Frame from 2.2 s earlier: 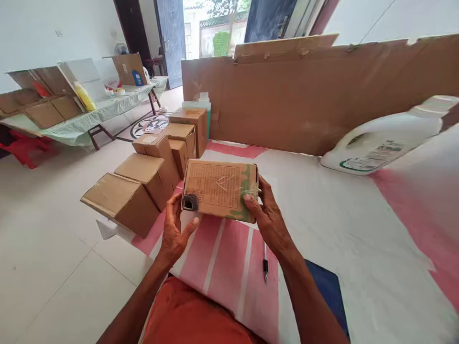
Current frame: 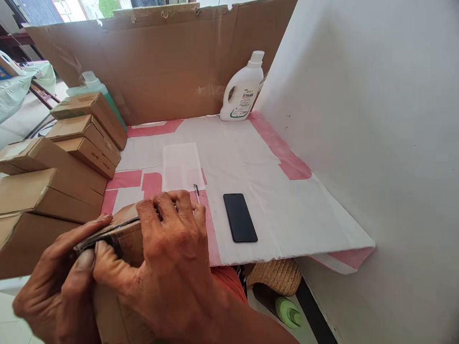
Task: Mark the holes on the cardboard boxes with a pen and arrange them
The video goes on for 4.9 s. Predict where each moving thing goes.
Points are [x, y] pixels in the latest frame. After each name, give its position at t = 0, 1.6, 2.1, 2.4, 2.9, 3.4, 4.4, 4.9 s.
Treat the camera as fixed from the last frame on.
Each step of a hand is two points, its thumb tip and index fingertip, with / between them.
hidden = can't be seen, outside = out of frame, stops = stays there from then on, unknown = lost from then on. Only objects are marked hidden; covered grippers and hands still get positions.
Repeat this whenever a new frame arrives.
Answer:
cardboard box with green print: [125, 268] [132, 258] [141, 266] [148, 272] [148, 261] [152, 268] [169, 261] [158, 274]
pen with black grip: [196, 194] hidden hidden [292, 139] [206, 200] [208, 207] hidden hidden
left hand: [90, 251]/[93, 227] [138, 284]/[128, 216] [144, 289]/[128, 217] [125, 280]/[110, 218] [123, 262]/[103, 209] [123, 262]/[107, 208] [126, 252]/[133, 215] unknown

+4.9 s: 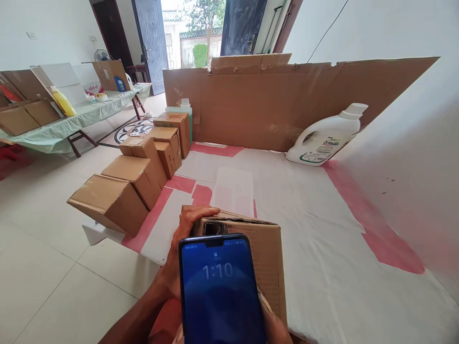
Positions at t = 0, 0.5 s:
cardboard box with green print: [239, 269] [227, 274]

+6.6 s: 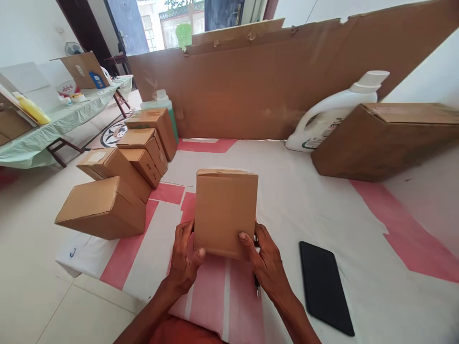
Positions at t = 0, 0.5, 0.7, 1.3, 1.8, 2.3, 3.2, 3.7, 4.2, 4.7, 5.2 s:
plain cardboard box with small corner hole: [225, 212] [227, 197] [227, 199] [230, 215] [210, 220] [214, 299] [235, 293] [209, 296] [203, 293] [203, 294] [210, 299]
pen with black grip: [257, 272] [257, 272] [257, 272] [257, 272] [257, 272] [257, 272] [257, 272] [256, 253] [306, 300] [297, 299] [318, 250]
left hand: [202, 246]/[196, 218] [198, 219]/[198, 200] [195, 220]/[194, 201] [205, 226]/[193, 188] [186, 205]/[181, 189] [223, 242]/[219, 226] [216, 258]/[212, 255] [213, 270]/[213, 242] stops
right hand: [242, 230]/[238, 224] [247, 220]/[241, 203] [241, 227]/[245, 205] [269, 232]/[252, 209] [214, 229]/[234, 198] [222, 282]/[231, 249] [231, 267]/[229, 240] [253, 271]/[259, 280] [254, 269]/[253, 265] [240, 266]/[238, 266] [262, 242]/[264, 252]

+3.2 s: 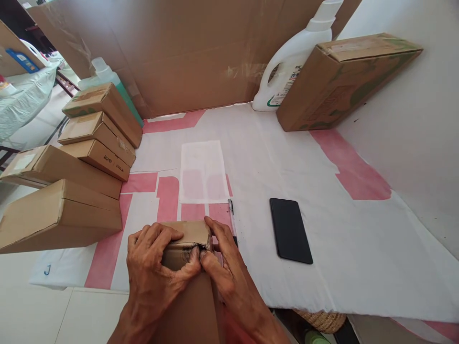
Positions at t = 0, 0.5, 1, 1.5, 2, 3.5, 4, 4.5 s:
plain cardboard box with small corner hole: [190, 282] [180, 292] [180, 295] [180, 297] [183, 296] [181, 299] [161, 308] [165, 306]
pen with black grip: [232, 215] [233, 221] [270, 266] [260, 265] [277, 208] [231, 221] stops
black smartphone: [290, 229] [290, 229] [290, 229] [290, 229] [290, 229] [267, 271] [201, 301] [209, 299]
left hand: [186, 241]/[182, 240] [189, 252]/[183, 225] [190, 249]/[183, 226] [191, 249]/[183, 226] [189, 248]/[182, 226] [185, 245]/[179, 226] [174, 245]/[179, 229] [175, 245]/[180, 227]
right hand: [201, 246]/[202, 218] [231, 238]/[238, 243] [221, 243]/[219, 240] [209, 242]/[207, 244] [230, 212]/[234, 220] [261, 278]/[233, 263] [211, 267]/[173, 302] [224, 271]/[184, 286]

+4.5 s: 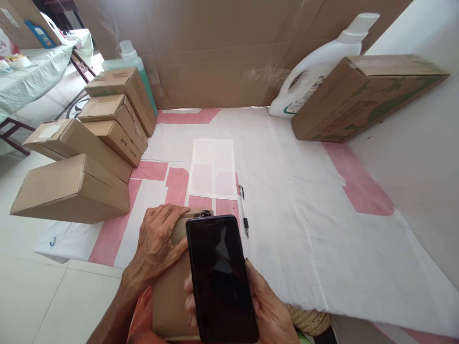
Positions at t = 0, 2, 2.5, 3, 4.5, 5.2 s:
plain cardboard box with small corner hole: [174, 282] [193, 265] [180, 208] [298, 154] hidden [388, 114]
plain cardboard box with large corner hole: [72, 189] [72, 189] [72, 189] [72, 189] [72, 189] [166, 188]
black smartphone: [221, 278] [284, 230] stops
left hand: [186, 229]/[191, 213] [161, 277]/[154, 236] [158, 221]/[163, 203] [251, 185]/[240, 176] [53, 218]/outside [141, 238]/[139, 210]
right hand: [240, 254]/[198, 263] [211, 285]/[216, 230] [203, 215]/[208, 181] [267, 186]/[271, 162] [206, 188]/[204, 186] [188, 197]/[185, 187]

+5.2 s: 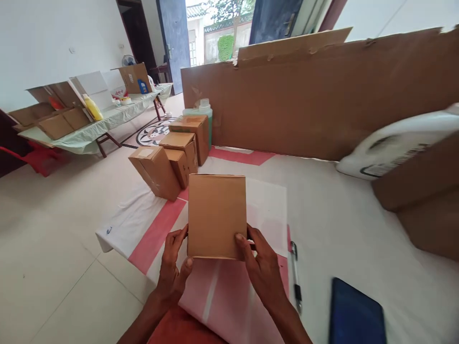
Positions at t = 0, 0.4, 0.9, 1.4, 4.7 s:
plain cardboard box with large corner hole: [217, 216] [248, 219] [278, 233] [275, 251] hidden
pen with black grip: [296, 275] [296, 275] [296, 275] [296, 275] outside
left hand: [189, 254]/[188, 227] [217, 239]/[215, 218] [240, 263]/[230, 216] [251, 237]/[234, 197] unknown
right hand: [240, 233]/[234, 221] [272, 248]/[264, 229] [294, 246]/[316, 223] [302, 273]/[286, 276] [365, 247]/[362, 254]

